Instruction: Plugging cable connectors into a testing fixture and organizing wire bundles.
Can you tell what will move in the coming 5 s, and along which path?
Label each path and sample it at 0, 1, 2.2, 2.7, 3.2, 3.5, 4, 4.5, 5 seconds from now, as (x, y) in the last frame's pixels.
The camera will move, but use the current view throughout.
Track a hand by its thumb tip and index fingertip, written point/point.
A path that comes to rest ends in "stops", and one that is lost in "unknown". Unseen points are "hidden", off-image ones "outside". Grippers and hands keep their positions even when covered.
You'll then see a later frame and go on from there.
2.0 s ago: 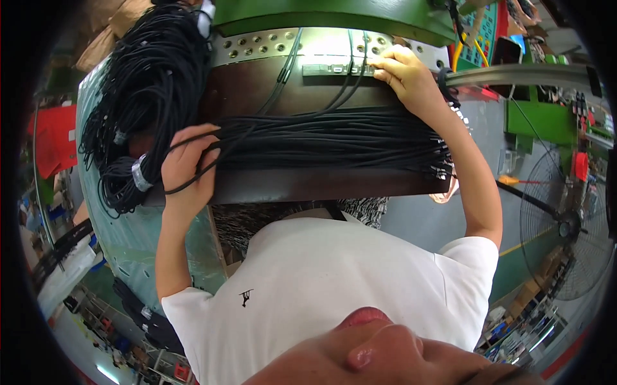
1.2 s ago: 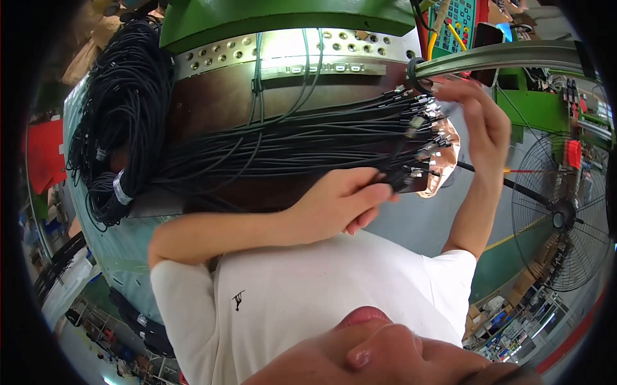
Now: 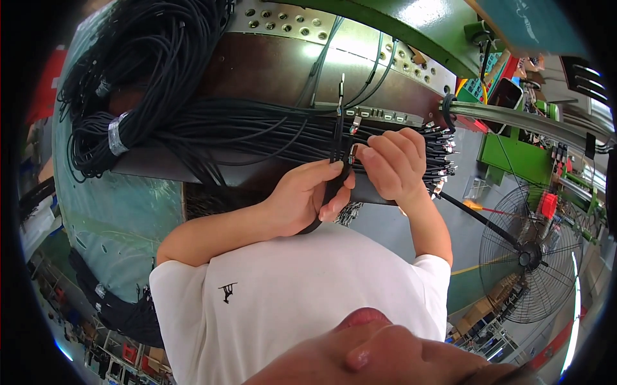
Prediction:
small bunch of black cables with connectors: (335, 178) (325, 173) (328, 174) (346, 168) (361, 165) (375, 170) (369, 171) (382, 179) (373, 169)
left hand: (337, 160)/(349, 184) (336, 158)/(345, 175) (328, 157)/(353, 154) (347, 167)/(352, 186) (368, 160)/(369, 173) (377, 169)/(377, 181) (374, 161)/(385, 200) (396, 178)/(396, 213) (321, 28)/(325, 38)
right hand: (360, 150)/(363, 147) (367, 124)/(367, 116) (375, 117)/(377, 111) (372, 117)/(375, 111) (388, 129)/(372, 122) (419, 108)/(419, 99) (388, 120)/(396, 115) (406, 118)/(412, 109) (405, 122)/(405, 116)

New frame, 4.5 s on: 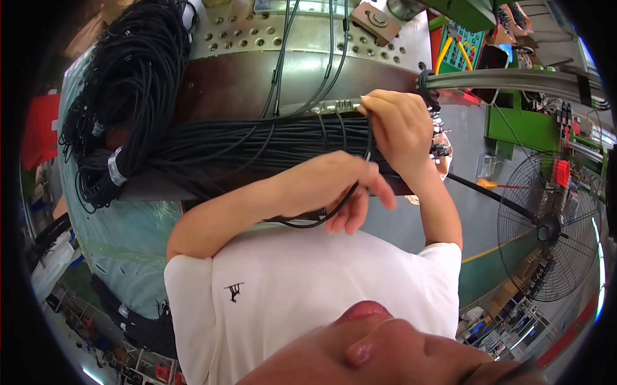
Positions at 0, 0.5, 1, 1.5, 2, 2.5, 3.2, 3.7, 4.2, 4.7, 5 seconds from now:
slotted metal fixture bar: (335, 106) (335, 106) (335, 106) (335, 106) (335, 106) (305, 13) hidden hidden hidden hidden hidden
slotted metal fixture bar: hidden hidden hidden outside (288, 71) stops
small bunch of black cables with connectors: (299, 96) (299, 96) (325, 67) (294, 71) (92, 94) hidden hidden hidden hidden hidden hidden
small bunch of black cables with connectors: (352, 178) (350, 169) (347, 170) (347, 170) (347, 170) (333, 119) (308, 88) (312, 89) (312, 95) stops
left hand: (368, 175)/(378, 210) (272, 42)/(283, 50) (333, 10)/(362, 32) (302, 33)/(315, 56) (65, 101)/(75, 98) (342, 87)/(361, 120) (296, 1)/outside (290, 8)/(286, 1) (223, 206)/(220, 195) (221, 194)/(220, 181) (218, 193)/(220, 179)
right hand: (377, 111)/(378, 102) (383, 116)/(380, 109) outside (358, 10)/(371, 9) (337, 83)/(338, 60) (339, 27)/(337, 16) (342, 16)/(340, 1) (347, 8)/outside (387, 198)/(398, 185) (383, 188)/(387, 179) (383, 187)/(385, 181)

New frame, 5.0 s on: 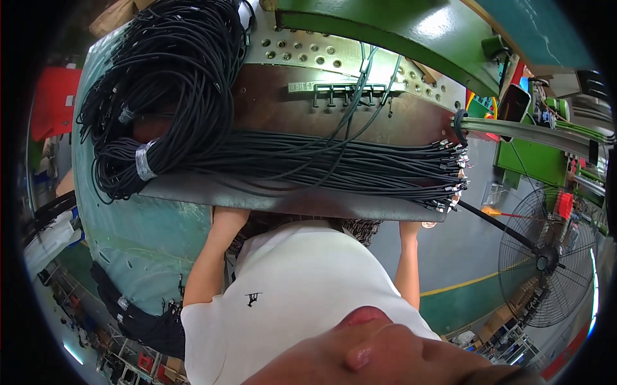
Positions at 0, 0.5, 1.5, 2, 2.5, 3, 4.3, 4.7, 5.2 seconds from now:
slotted metal fixture bar: (347, 88) (343, 88) (357, 128) stops
small bunch of black cables with connectors: hidden hidden hidden hidden (463, 181) (395, 180) (336, 178) (334, 189) (335, 186)
left hand: (245, 197)/(247, 182) (370, 210)/(375, 189) (254, 143)/(268, 117) (290, 163)/(283, 148) (466, 184)/(451, 194) (395, 192)/(396, 198) (343, 157)/(356, 175) (344, 177)/(353, 192) (344, 181)/(357, 195)
right hand: (402, 204)/(405, 198) (400, 116)/(404, 91) (464, 197)/(475, 191) (408, 201)/(409, 193) (409, 198)/(414, 188) (438, 155)/(403, 147) (354, 154)/(356, 145) (360, 144)/(356, 138) (352, 144)/(348, 136)

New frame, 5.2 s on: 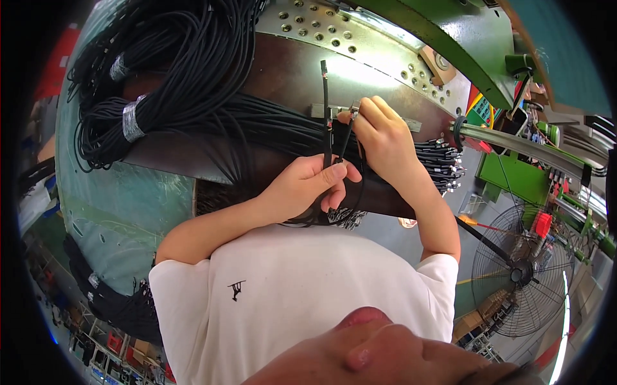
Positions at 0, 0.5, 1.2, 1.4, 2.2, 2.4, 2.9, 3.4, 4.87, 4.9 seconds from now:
slotted metal fixture bar: (366, 117) (366, 117) (366, 117) (366, 117) (366, 117) (366, 117) (366, 117) (366, 117) (356, 113) (355, 104)
small bunch of black cables with connectors: (333, 171) (354, 184) (344, 168) (344, 167) (352, 177) (359, 177) (368, 178) (362, 187) (342, 171) (341, 166)
left hand: (345, 167)/(354, 183) (362, 186)/(368, 201) (339, 143)/(353, 167) (339, 145)/(352, 168) (364, 183)/(360, 208) (366, 184)/(358, 206) (388, 188)/(364, 207) (368, 69)/(360, 63) (344, 158)/(340, 160) (359, 156)/(355, 166)
right hand: (355, 131)/(353, 122) (373, 127)/(379, 124) (371, 136)/(369, 117) (382, 134)/(379, 124) (384, 134)/(386, 123) (390, 124)/(391, 120) (400, 122)/(402, 112) (395, 131)/(401, 121) (370, 127)/(371, 111) (375, 115)/(375, 98)

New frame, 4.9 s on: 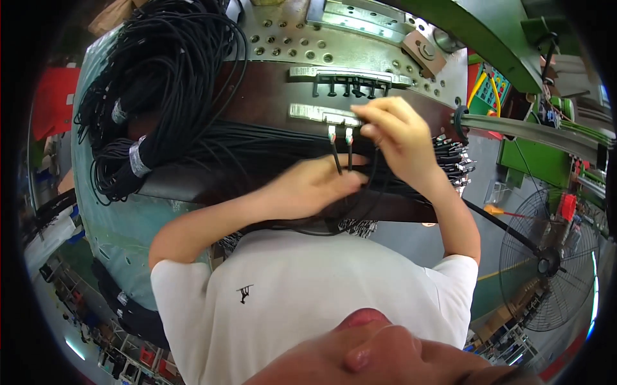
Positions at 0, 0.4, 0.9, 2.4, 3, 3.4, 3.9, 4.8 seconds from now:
slotted metal fixture bar: (351, 75) (351, 75) (351, 75) (351, 75) (351, 75) (364, 80) (369, 78) (369, 78)
small bunch of black cables with connectors: (347, 175) (349, 82) (363, 111) (362, 121) (362, 121) (327, 143) (275, 92) (323, 115)
left hand: (351, 168)/(352, 176) (369, 4)/(369, 15) (344, 19)/(342, 14) (248, 188)/(245, 179) (303, 250)/(315, 227) (338, 180)/(324, 121) (232, 123)/(237, 108) (397, 195)/(402, 191)
right hand: (364, 123)/(361, 106) (394, 28)/(395, 20) (397, 35)/(395, 25) (400, 206)/(405, 197) (391, 228)/(387, 218) (426, 115)/(426, 103) (409, 203)/(410, 193) (430, 152)/(406, 140)

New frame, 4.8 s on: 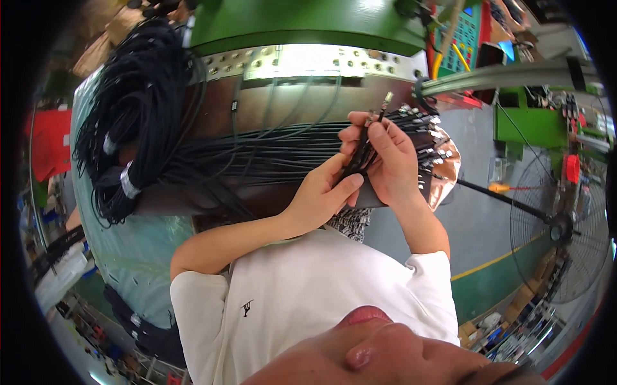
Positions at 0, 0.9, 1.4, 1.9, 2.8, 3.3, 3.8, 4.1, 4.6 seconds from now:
slotted metal fixture bar: (305, 70) (328, 112) (320, 117) (320, 117) (320, 117) (320, 117) (320, 117) (320, 117) (313, 118)
small bunch of black cables with connectors: (357, 164) (300, 153) (303, 154) (300, 157) (296, 170) (295, 166) (312, 165) (322, 165) (328, 174)
left hand: (359, 177)/(366, 172) (326, 153)/(343, 162) (329, 160)/(332, 168) (326, 156)/(341, 166) (333, 177)/(349, 188) (301, 139)/(319, 147) (325, 161)/(338, 174) (321, 171)/(334, 169) (196, 23)/(211, 22)
right hand: (378, 124)/(351, 119) (375, 108)/(361, 100) (337, 133)/(329, 142) (347, 138)/(334, 122) (330, 114)/(315, 99) (339, 123)/(337, 114) (367, 116)/(366, 111) (372, 114)/(374, 104) (365, 119)/(359, 109)

